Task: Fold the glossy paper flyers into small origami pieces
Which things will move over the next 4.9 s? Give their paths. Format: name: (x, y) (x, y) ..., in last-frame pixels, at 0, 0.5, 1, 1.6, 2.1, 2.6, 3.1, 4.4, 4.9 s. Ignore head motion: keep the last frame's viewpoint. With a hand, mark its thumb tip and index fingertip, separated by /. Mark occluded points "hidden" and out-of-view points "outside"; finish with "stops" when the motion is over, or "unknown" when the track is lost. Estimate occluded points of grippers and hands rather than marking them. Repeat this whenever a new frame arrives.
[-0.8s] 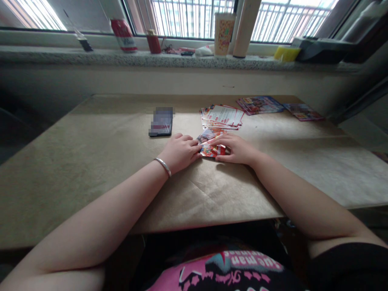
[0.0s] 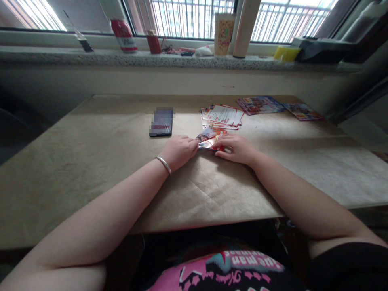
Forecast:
partly folded colorful glossy flyer: (212, 141) (215, 143) (219, 146) (221, 145) stops
left hand: (198, 147)/(195, 148) (200, 152)/(203, 153) (198, 152)/(208, 148) (206, 161)/(213, 149) (205, 158)/(212, 151) stops
right hand: (216, 154)/(212, 151) (218, 146)/(223, 152) (221, 144)/(224, 147) (222, 141)/(225, 141) (219, 143)/(222, 146) stops

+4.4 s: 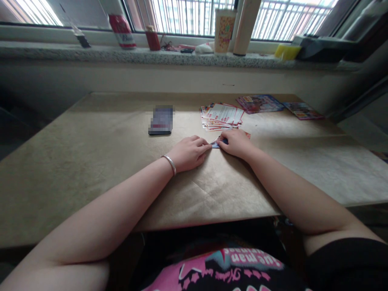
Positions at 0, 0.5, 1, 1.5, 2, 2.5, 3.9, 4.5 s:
left hand: (205, 155)/(213, 148) (206, 154)/(212, 148) (206, 155)/(213, 149) (203, 152)/(208, 151) (199, 149)/(200, 149) (207, 155)/(210, 144) (201, 151)/(203, 148) (202, 153)/(204, 147)

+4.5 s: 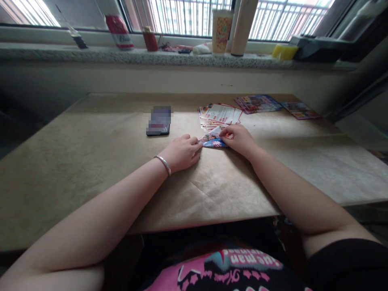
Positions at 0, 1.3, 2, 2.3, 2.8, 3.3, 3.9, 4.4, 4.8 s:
partly folded colorful glossy flyer: (216, 139) (214, 135) (210, 134) (212, 135) (215, 136) (215, 136) (216, 135) (211, 133) (211, 134)
right hand: (222, 137)/(220, 138) (208, 149)/(200, 147) (211, 146)/(207, 148) (214, 145)/(209, 148) (228, 142)/(222, 143) (232, 142)/(227, 144) (237, 141)/(232, 144) (215, 147)/(207, 148) (216, 146)/(208, 148)

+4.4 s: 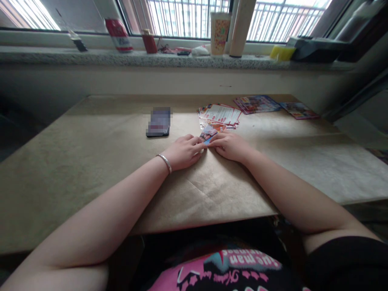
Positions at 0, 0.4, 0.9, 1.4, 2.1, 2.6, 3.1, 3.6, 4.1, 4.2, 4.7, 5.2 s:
left hand: (202, 154)/(206, 148) (195, 154)/(199, 153) (189, 155)/(194, 156) (191, 153)/(195, 151) (196, 155)/(199, 153) (195, 155)/(198, 154) (193, 154)/(197, 154) (191, 154)/(197, 152) (187, 156)/(197, 152) (187, 156)/(197, 152) (194, 154)/(201, 151) (196, 150)/(201, 143)
right hand: (215, 147)/(207, 149) (216, 147)/(208, 149) (216, 147)/(208, 149) (215, 148)/(212, 148) (216, 149)/(207, 148) (226, 146)/(215, 148) (230, 143)/(220, 148) (236, 140)/(228, 147) (239, 140)/(232, 146) (239, 140)/(233, 146) (221, 144)/(213, 134) (219, 142)/(212, 129)

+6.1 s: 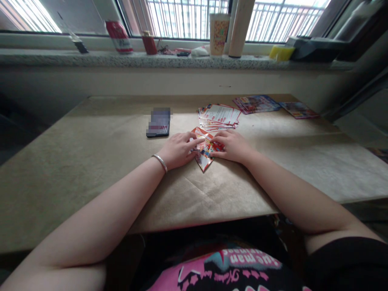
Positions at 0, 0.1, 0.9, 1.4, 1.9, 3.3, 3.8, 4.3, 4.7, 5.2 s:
left hand: (199, 152)/(204, 141) (198, 151)/(202, 137) (189, 146)/(193, 130) (203, 160)/(200, 141) (195, 155)/(193, 139) (211, 164)/(207, 144) (211, 164)/(207, 144) (211, 165)/(206, 144) (211, 165)/(206, 143) (213, 164)/(207, 148)
right hand: (210, 155)/(210, 144) (210, 157)/(208, 141) (210, 157)/(207, 140) (211, 156)/(207, 140) (217, 149)/(213, 140) (216, 149)/(212, 150) (213, 145)/(212, 146) (215, 143)/(212, 144) (216, 141)/(215, 142) (218, 141)/(214, 142)

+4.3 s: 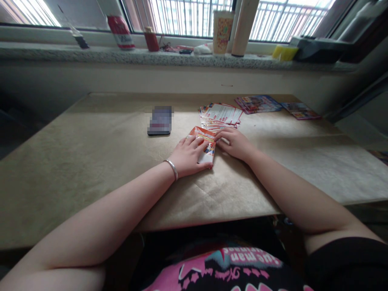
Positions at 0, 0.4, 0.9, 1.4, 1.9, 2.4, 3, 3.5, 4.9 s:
right hand: (217, 142)/(214, 143) (218, 140)/(217, 141) (220, 140)/(216, 142) (217, 146)/(212, 149) (215, 145)/(214, 142) (214, 139)/(212, 138) (213, 138)/(214, 137) (216, 134)/(219, 130) (216, 143)/(223, 143)

